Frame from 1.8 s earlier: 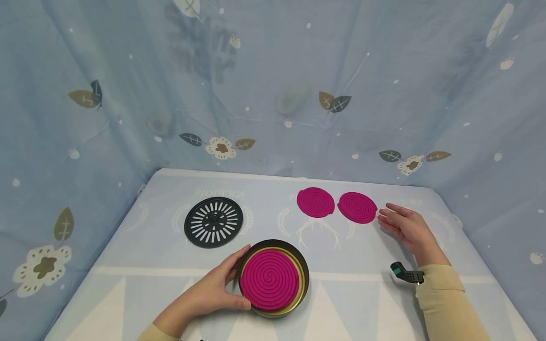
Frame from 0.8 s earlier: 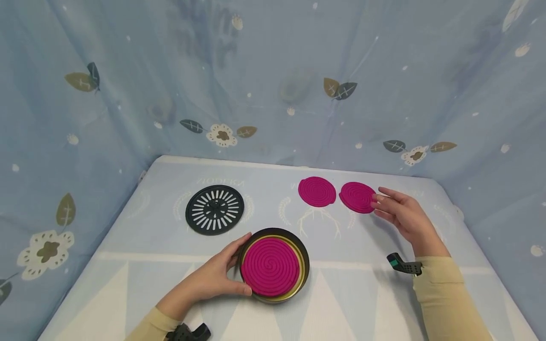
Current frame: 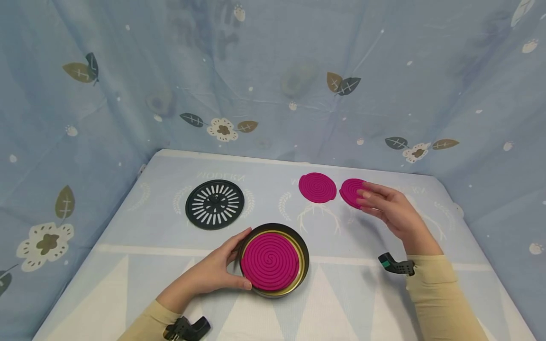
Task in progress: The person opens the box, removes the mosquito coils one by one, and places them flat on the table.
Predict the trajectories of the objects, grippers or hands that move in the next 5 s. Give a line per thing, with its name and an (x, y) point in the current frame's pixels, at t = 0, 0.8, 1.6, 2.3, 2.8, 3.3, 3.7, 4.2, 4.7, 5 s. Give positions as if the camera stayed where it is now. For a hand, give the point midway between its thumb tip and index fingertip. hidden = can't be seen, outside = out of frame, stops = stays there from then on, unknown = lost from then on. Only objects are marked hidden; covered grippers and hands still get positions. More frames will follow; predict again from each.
right hand: (362, 190) (337, 198) (315, 210) (296, 221) (284, 231) stops

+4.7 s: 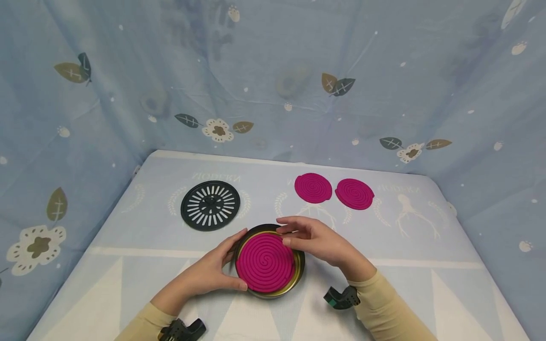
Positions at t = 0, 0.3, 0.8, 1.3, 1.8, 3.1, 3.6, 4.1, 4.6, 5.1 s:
magenta spiral mosquito coil: (265, 263) (265, 263) (265, 262) (265, 262) (266, 262) (266, 262) (268, 259) (280, 247) (299, 228) (322, 213)
right hand: (278, 233) (278, 232) (278, 231) (279, 233) (280, 238) (279, 246) (283, 243) (296, 233) (316, 219) (341, 207)

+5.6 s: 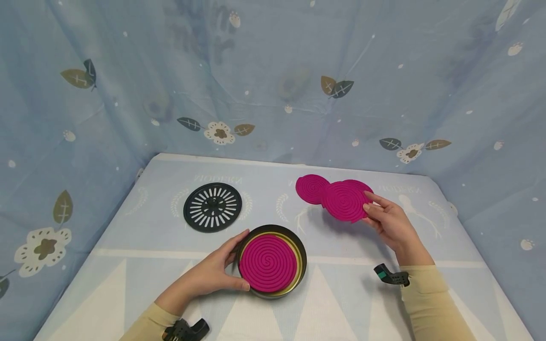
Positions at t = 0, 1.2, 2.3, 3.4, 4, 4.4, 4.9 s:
magenta spiral mosquito coil: (346, 201) (384, 193) (398, 197) stops
right hand: (363, 199) (402, 195) (415, 200) (419, 202) (425, 202) (423, 199) (407, 192)

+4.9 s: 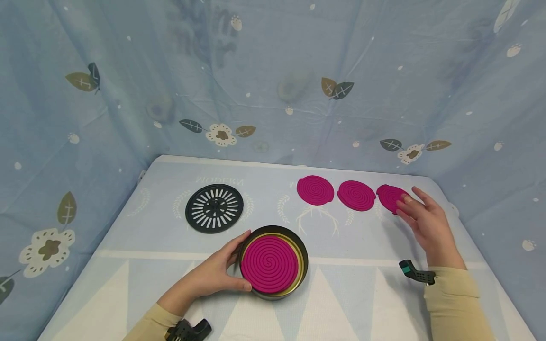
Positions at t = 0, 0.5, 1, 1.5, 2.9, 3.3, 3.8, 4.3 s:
right hand: (408, 192) (375, 193) (352, 196) (331, 200) (286, 234) stops

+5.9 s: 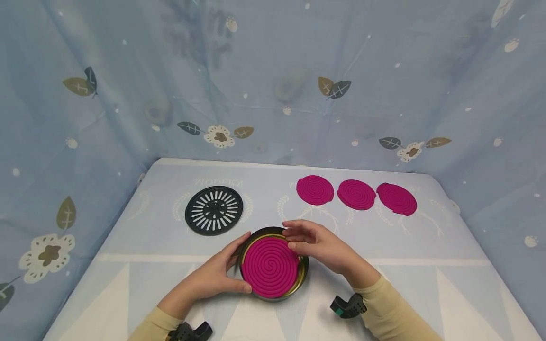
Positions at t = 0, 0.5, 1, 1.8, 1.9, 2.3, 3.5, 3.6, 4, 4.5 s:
magenta spiral mosquito coil: (270, 268) (272, 268) (271, 268) (271, 267) (271, 267) (272, 267) (303, 240) (308, 238) (322, 230) (330, 228)
right hand: (284, 236) (290, 238) (292, 247) (287, 255) (286, 254) (286, 255) (322, 236) (327, 235) (341, 231) (348, 230)

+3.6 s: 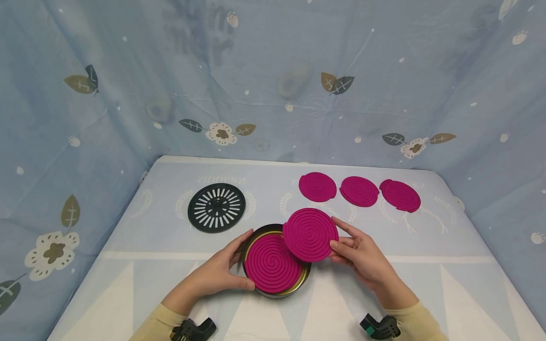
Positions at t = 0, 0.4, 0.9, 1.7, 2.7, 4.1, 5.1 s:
magenta spiral mosquito coil: (311, 235) (325, 227) (333, 225) (330, 230) (329, 231) stops
right hand: (330, 232) (344, 228) (351, 227) (346, 230) (352, 234) (356, 233) (358, 231)

